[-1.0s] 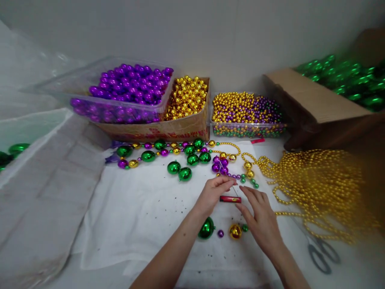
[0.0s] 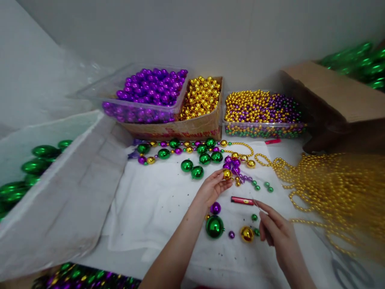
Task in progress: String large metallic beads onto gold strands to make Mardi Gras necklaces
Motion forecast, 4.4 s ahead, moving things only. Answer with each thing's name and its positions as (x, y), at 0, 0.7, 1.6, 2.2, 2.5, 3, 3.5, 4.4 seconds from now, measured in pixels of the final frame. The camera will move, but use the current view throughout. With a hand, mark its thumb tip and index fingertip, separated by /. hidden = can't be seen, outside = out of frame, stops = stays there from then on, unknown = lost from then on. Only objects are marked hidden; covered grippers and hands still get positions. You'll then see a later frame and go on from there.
long beading needle: (247, 187) (234, 198) (226, 179) (221, 167) (225, 162) (303, 136) (238, 154) (259, 158)
medium gold bead: (227, 174) (221, 178) (232, 187) (238, 193) (247, 191) (265, 178) (230, 191) (222, 197)
left hand: (224, 175)/(226, 171) (218, 179)/(220, 175) (225, 181)/(229, 181) (223, 172)/(230, 171) (223, 180)/(232, 164) (227, 198)/(230, 197) (205, 200)/(213, 184) (209, 194)/(209, 183)
right hand: (260, 211)/(254, 201) (250, 220)/(244, 210) (238, 195)/(237, 192) (232, 185)/(228, 190) (235, 180)/(232, 181) (272, 160)/(270, 163) (230, 179)/(229, 184) (258, 186)/(254, 186)

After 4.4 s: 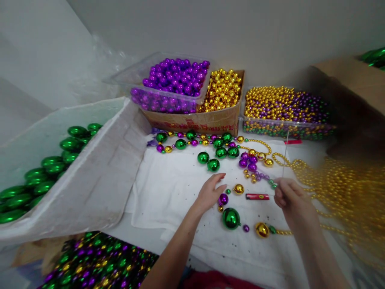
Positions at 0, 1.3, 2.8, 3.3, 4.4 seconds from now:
long beading needle: (285, 154) (337, 137) hidden (288, 188) (292, 202)
medium gold bead: (239, 189) (227, 190) (232, 198) stops
left hand: (226, 185)/(226, 175) (233, 190)/(234, 192) (225, 184)/(227, 181) (230, 187)/(230, 183) (262, 183)/(264, 181)
right hand: (282, 182)/(277, 182) (304, 179)/(304, 181) (291, 204)/(289, 200) (293, 210)/(284, 204) (293, 220)/(287, 215)

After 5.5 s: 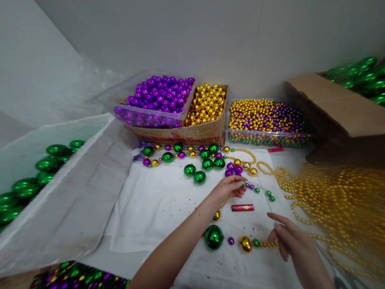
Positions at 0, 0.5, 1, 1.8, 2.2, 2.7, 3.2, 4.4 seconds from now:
long beading needle: (266, 199) (242, 202) (243, 205) (243, 189) (296, 162) (264, 194) (265, 182) (261, 202)
small green bead: (244, 183) (227, 181) (229, 184) (223, 225) stops
large green bead: (200, 177) (200, 177) (200, 177) (200, 177) (200, 177) (201, 179) (207, 177) (212, 184)
left hand: (243, 184)/(247, 182) (225, 181)/(227, 181) (230, 185)/(231, 183) (239, 184)/(246, 187) (237, 218)/(241, 222) (201, 176)/(202, 173) (200, 174)/(204, 174) (212, 179)/(212, 179)
right hand: (276, 225)/(267, 217) (260, 229)/(253, 224) (255, 225)/(250, 221) (252, 202)/(248, 203) (286, 201)/(279, 201) (275, 214)/(270, 209) (271, 212)/(267, 205) (273, 222)/(268, 219)

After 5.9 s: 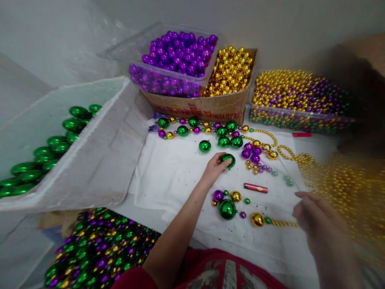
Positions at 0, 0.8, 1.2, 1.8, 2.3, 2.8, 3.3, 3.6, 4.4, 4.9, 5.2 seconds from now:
long beading needle: (289, 173) (294, 184) (297, 189) (302, 197) (302, 197) (302, 197) (302, 197) (302, 197) (281, 190) (269, 187) (271, 181)
small green bead: (247, 201) (247, 201) (247, 201) (247, 201) (247, 201) (247, 201) (267, 195) (273, 193) (268, 198) (287, 189) (300, 193)
large green bead: (228, 161) (245, 162) stops
left hand: (230, 159)/(227, 154) (243, 191)/(244, 194) (238, 184)/(238, 186) (235, 181)/(235, 183) (221, 170)/(220, 172) (220, 168)/(219, 171) (231, 171)/(234, 163) (259, 194)/(261, 198) (256, 198)/(255, 201) (251, 188)/(248, 191) (252, 175)/(251, 175)
right hand: (303, 197)/(297, 195) (294, 199)/(296, 199) (296, 197)/(301, 198) (280, 199)/(283, 208) (253, 178)/(250, 181) (263, 187)/(262, 186) (261, 197)/(260, 195) (262, 196)/(259, 193) (261, 203)/(256, 197) (286, 192)/(280, 190) (299, 194)/(293, 193)

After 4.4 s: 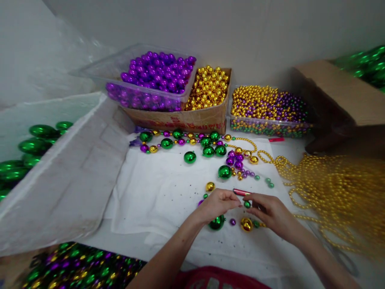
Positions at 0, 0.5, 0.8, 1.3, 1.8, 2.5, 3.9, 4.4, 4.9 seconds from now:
long beading needle: (262, 194) (251, 192) (251, 187) (236, 186) (259, 208) (285, 185) (256, 187) (263, 186) (253, 190)
small green bead: (247, 204) (267, 193) (279, 194) (277, 188) stops
small purple bead: hidden hidden (254, 173) (254, 173) (254, 173) hidden (226, 170) (230, 178) (227, 176)
left hand: (241, 205)/(241, 208) (236, 195)/(234, 199) (235, 182)/(235, 183) (254, 203)/(261, 203) (261, 224)/(267, 222) (252, 175)/(256, 176) (225, 172)/(225, 167) (230, 177)/(231, 175) (226, 177)/(227, 173)
right hand: (246, 209)/(242, 204) (269, 195)/(264, 193) (281, 196)/(276, 195) (262, 202)/(247, 200) (272, 206)/(273, 207) (288, 198)/(287, 202) (266, 213)/(262, 208) (275, 212)/(271, 205) (264, 216)/(261, 209)

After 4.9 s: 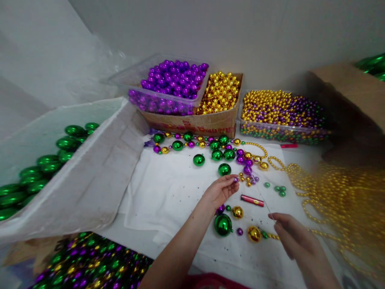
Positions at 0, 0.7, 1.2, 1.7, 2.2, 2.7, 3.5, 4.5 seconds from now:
long beading needle: (263, 197) (248, 202) (248, 203) (248, 171) (271, 183) (252, 196) (242, 192) (242, 192)
small purple bead: (235, 180) (233, 175) (234, 177) (258, 193) (245, 211) stops
left hand: (234, 181)/(235, 177) (232, 177)/(233, 174) (234, 179)/(232, 173) (258, 182)/(257, 183) (232, 174)/(232, 170) (225, 168)/(227, 168) (214, 165)/(223, 168) (216, 169)/(225, 174)
right hand: (274, 225)/(270, 218) (268, 237)/(262, 228) (267, 233)/(261, 228) (265, 198)/(262, 189) (277, 199)/(272, 199) (279, 202)/(278, 201) (271, 222)/(267, 221) (267, 207)/(263, 201)

